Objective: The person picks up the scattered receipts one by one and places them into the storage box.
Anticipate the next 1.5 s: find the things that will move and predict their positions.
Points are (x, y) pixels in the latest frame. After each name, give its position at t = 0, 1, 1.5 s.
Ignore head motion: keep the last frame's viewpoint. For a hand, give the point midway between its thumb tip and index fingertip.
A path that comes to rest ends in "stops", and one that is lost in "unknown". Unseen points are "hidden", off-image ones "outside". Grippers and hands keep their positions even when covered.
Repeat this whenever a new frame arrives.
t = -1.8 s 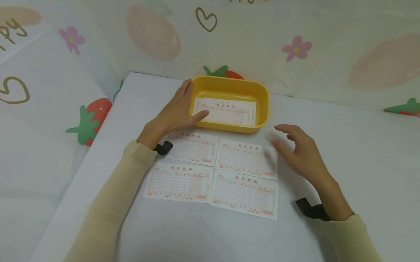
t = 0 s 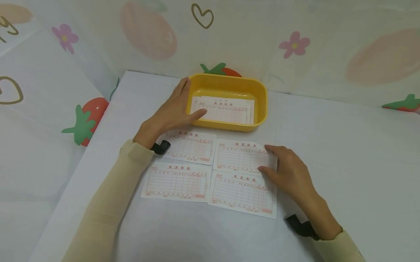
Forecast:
white receipt with red print: (245, 156) (248, 148) (251, 147)
right hand: (257, 156) (267, 149) (270, 141)

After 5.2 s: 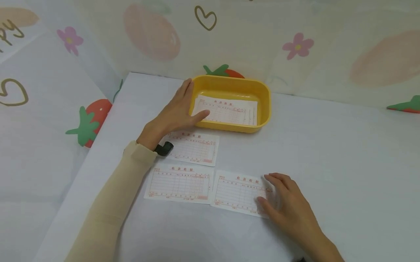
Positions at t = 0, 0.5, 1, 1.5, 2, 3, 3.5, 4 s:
white receipt with red print: (245, 194) (245, 194) (246, 194) (245, 194) (244, 195) (252, 183) (254, 172) (254, 131)
right hand: (256, 184) (257, 190) (259, 192) (258, 192) (261, 192) (268, 182) (271, 167) (274, 131)

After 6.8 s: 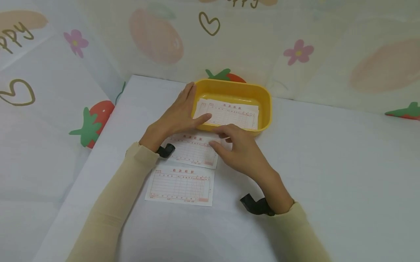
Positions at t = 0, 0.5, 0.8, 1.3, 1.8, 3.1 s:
white receipt with red print: (192, 151) (192, 151) (191, 150) (191, 150) (191, 150) (215, 142)
right hand: (209, 138) (205, 145) (205, 150) (206, 150) (206, 149) (234, 138)

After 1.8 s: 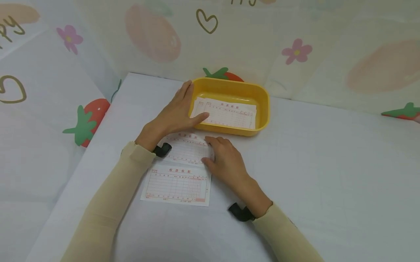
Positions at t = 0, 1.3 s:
white receipt with red print: (188, 149) (213, 142)
right hand: (203, 149) (232, 138)

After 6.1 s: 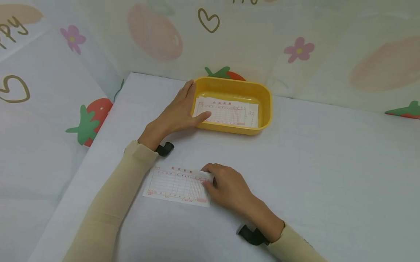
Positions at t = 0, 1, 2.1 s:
white receipt with red print: (178, 185) (206, 165) (243, 110)
right hand: (201, 176) (227, 155) (265, 107)

